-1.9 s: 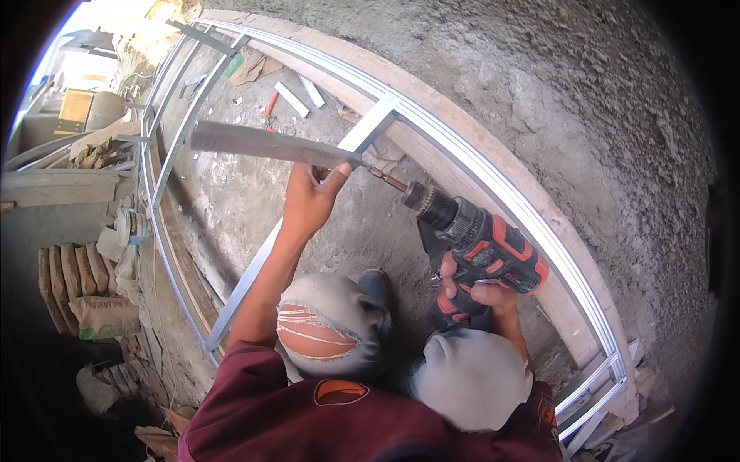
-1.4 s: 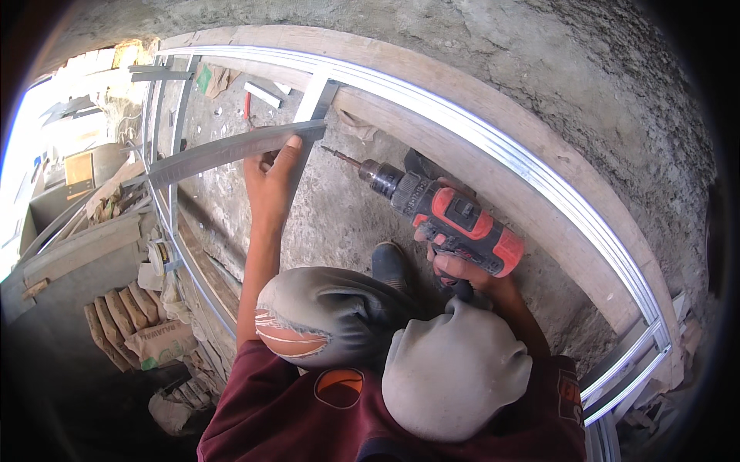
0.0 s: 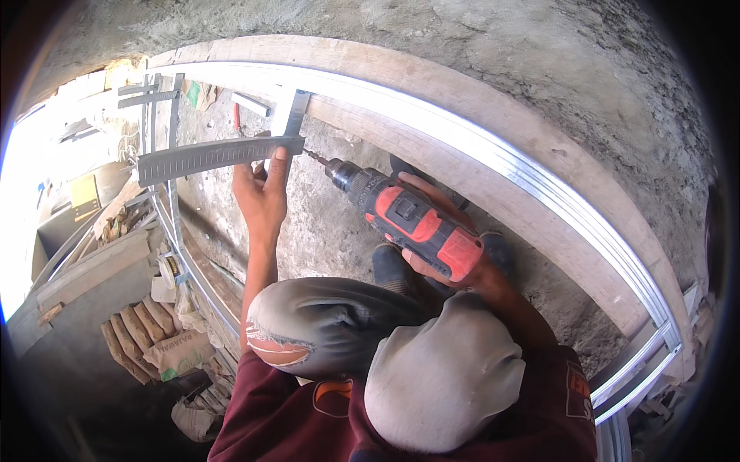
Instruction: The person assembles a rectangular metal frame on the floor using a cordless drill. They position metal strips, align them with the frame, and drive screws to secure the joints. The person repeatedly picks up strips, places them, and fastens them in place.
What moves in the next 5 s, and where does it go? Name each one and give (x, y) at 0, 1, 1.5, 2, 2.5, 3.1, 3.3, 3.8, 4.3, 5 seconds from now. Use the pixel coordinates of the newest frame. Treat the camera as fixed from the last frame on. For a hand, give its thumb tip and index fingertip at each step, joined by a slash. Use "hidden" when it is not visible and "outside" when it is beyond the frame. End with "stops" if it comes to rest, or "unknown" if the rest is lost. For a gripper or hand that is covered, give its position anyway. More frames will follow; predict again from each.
red and black cordless drill: (410, 219) (392, 219) (389, 219) (391, 217) (389, 218) (381, 220) (382, 218) (379, 214) (374, 216) (368, 217)
short ribbed metal strip: (220, 155) (202, 149) stops
left hand: (280, 147)/(264, 134) (279, 141)/(258, 131) (279, 140)/(254, 126) (271, 141)/(254, 132) (269, 141)/(249, 127) (270, 140)/(256, 134) (273, 141)/(257, 129) stops
right hand: (407, 247)/(402, 184) (394, 253)/(396, 178) (390, 246)/(383, 194) (383, 251)/(386, 188) (385, 248)/(380, 193) (382, 244)/(378, 183) (381, 240)/(377, 181) (378, 237)/(374, 183) (377, 244)/(369, 187) (372, 244)/(363, 183)

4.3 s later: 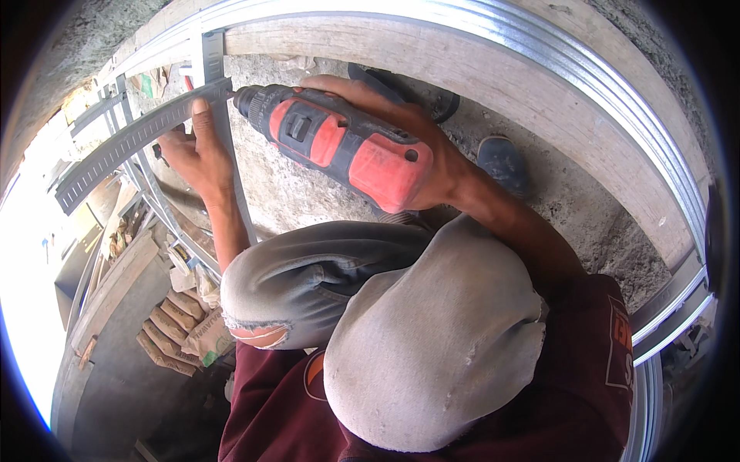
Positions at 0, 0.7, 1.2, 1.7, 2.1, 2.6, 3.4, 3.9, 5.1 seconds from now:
red and black cordless drill: (330, 141) (323, 144) (320, 145) (312, 148) (313, 148) (312, 144) (354, 136) (396, 126) (394, 143)
short ribbed metal strip: (136, 135) (132, 137) (134, 136) (131, 137) (132, 138) (133, 144) (116, 151) (128, 143) (128, 143)
left hand: (199, 98)/(181, 94) (201, 96)/(185, 90) (202, 100)/(184, 93) (201, 96)/(183, 90) (205, 94)/(193, 88) (211, 97)/(204, 94) (218, 94)/(206, 88) (225, 103)/(222, 99) (186, 189)/(190, 175)
right hand: (344, 174)/(312, 107) (339, 175)/(305, 105) (336, 176)/(302, 94) (330, 168)/(284, 87) (336, 165)/(287, 87) (339, 164)/(286, 87) (386, 166)/(336, 93) (421, 166)/(388, 108) (401, 206)/(357, 110)

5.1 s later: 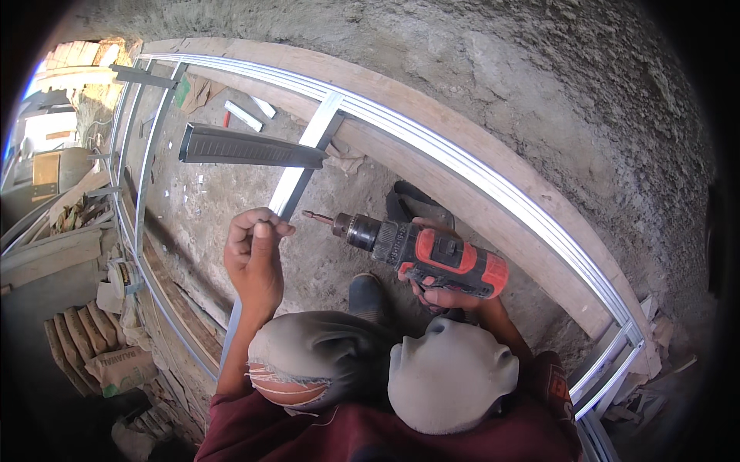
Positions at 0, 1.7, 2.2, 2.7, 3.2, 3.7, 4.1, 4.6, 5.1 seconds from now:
red and black cordless drill: (434, 254) (407, 247) (408, 243) (404, 241) (397, 240) (396, 240) (391, 239) (388, 237) (384, 236)
left hand: (254, 221)/(259, 211) (287, 162)/(278, 150) (289, 157)/(269, 132) (280, 155)/(270, 140) (283, 156)/(276, 149) (284, 154)/(276, 147) (281, 155)/(270, 139) (287, 155)/(279, 148) (284, 155)/(275, 145)
right hand: (427, 295)/(413, 226) (397, 272)/(412, 209) (396, 267)/(410, 204) (396, 273)/(405, 203) (393, 269)/(393, 210) (389, 272)/(395, 202) (389, 264)/(391, 202) (384, 262)/(386, 200) (381, 261)/(385, 192)

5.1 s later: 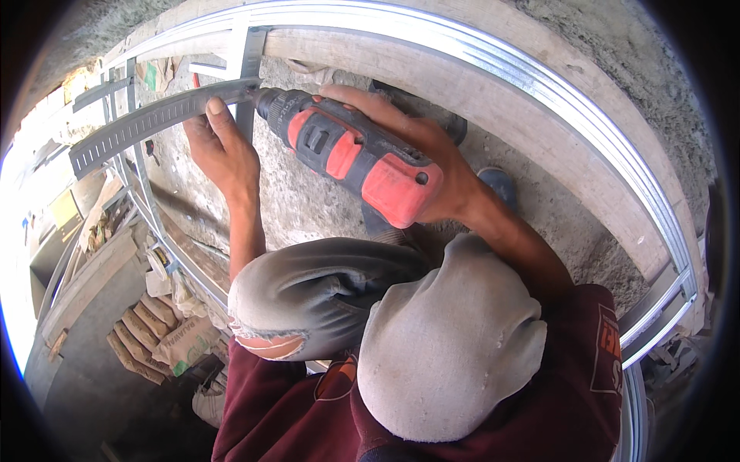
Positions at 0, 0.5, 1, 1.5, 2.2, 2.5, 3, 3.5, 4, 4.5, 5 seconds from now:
red and black cordless drill: (347, 152) (391, 178) (403, 157) (422, 124) (452, 125) (490, 214) outside (206, 407) (162, 302) (148, 337) (135, 384)
left hand: (215, 100)/(212, 92) (182, 126)/(177, 93) (143, 118)/(174, 70) (216, 94)/(223, 96) (223, 160)/(229, 160) (304, 380)/(321, 376) (341, 453)/(355, 451) (151, 308)/(159, 308) (165, 118)/(169, 119) (188, 95)/(190, 97) (170, 108)/(172, 112)
right hand: (355, 185)/(331, 97) (410, 200)/(381, 124) (420, 196)/(383, 124) (445, 177)/(419, 112) (461, 152)/(453, 126) (503, 271)/(506, 231) outside (147, 414)/(144, 372) (158, 327)/(174, 299) (154, 334)/(169, 311) (164, 375)/(174, 344)

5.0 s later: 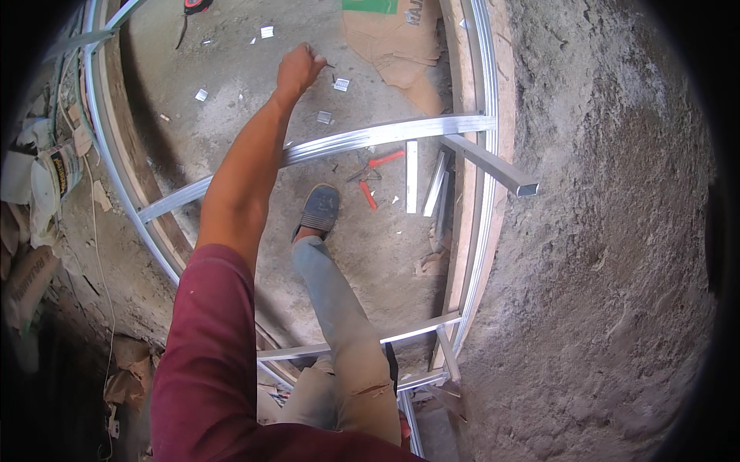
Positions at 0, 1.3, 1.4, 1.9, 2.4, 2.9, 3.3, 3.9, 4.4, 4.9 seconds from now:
red and black cordless drill: (401, 422) outside outside outside (447, 434) (429, 401) (434, 399) (411, 430) outside outside
short ribbed metal strip: (412, 177) (412, 177) (412, 177) (412, 177) (412, 177) (412, 177) (410, 160) (229, 369) (249, 438) hidden
left hand: (326, 62)/(313, 58) outside outside outside (462, 246)/(455, 182) (401, 186)/(384, 179) (415, 180)/(397, 166) (243, 363)/(232, 358) (240, 432)/(245, 424) outside/(86, 452)
right hand: (382, 417)/(391, 402) outside outside outside (445, 453)/(433, 429) (428, 426)/(411, 410) (434, 425)/(416, 408) (419, 444)/(401, 430) outside outside

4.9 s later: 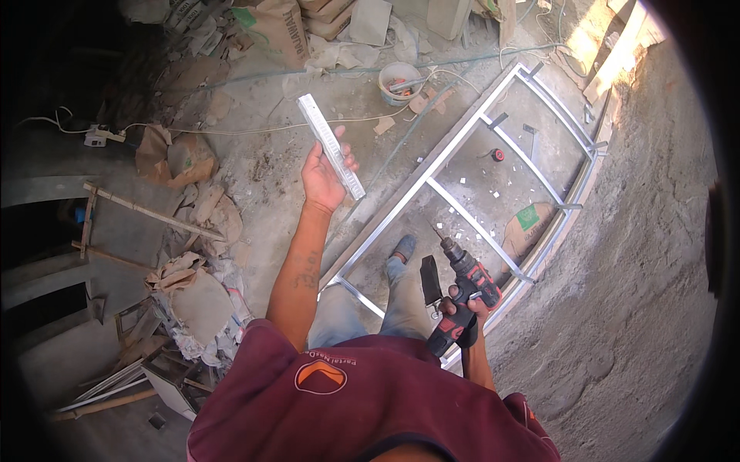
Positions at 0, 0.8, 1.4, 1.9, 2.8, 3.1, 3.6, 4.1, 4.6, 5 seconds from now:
red and black cordless drill: (471, 280) (454, 227) (477, 212) (550, 286) (522, 242) (505, 226) (457, 254) (413, 277) (424, 259) (418, 242)
short ribbed metal strip: (331, 147) (279, 130) (254, 168) (341, 124) (429, 29) (445, 36) (463, 78) (458, 138) (463, 176) (465, 182)
left hand: (315, 142)/(340, 130) (285, 138)/(294, 138) (272, 176)/(273, 168) (379, 150)/(372, 140) (426, 67)/(431, 53) (430, 67)/(440, 55) (440, 106)/(447, 99) (449, 164)/(452, 160) (450, 192)/(458, 190) (449, 192)/(459, 188)
right hand: (473, 303)/(460, 286) (456, 248)/(440, 231) (478, 239)/(455, 221) (541, 307)/(538, 279) (510, 249)/(510, 235) (495, 232)/(500, 221) (443, 257)/(453, 247) (401, 278)/(404, 267) (412, 253)/(419, 253) (407, 239)/(423, 238)

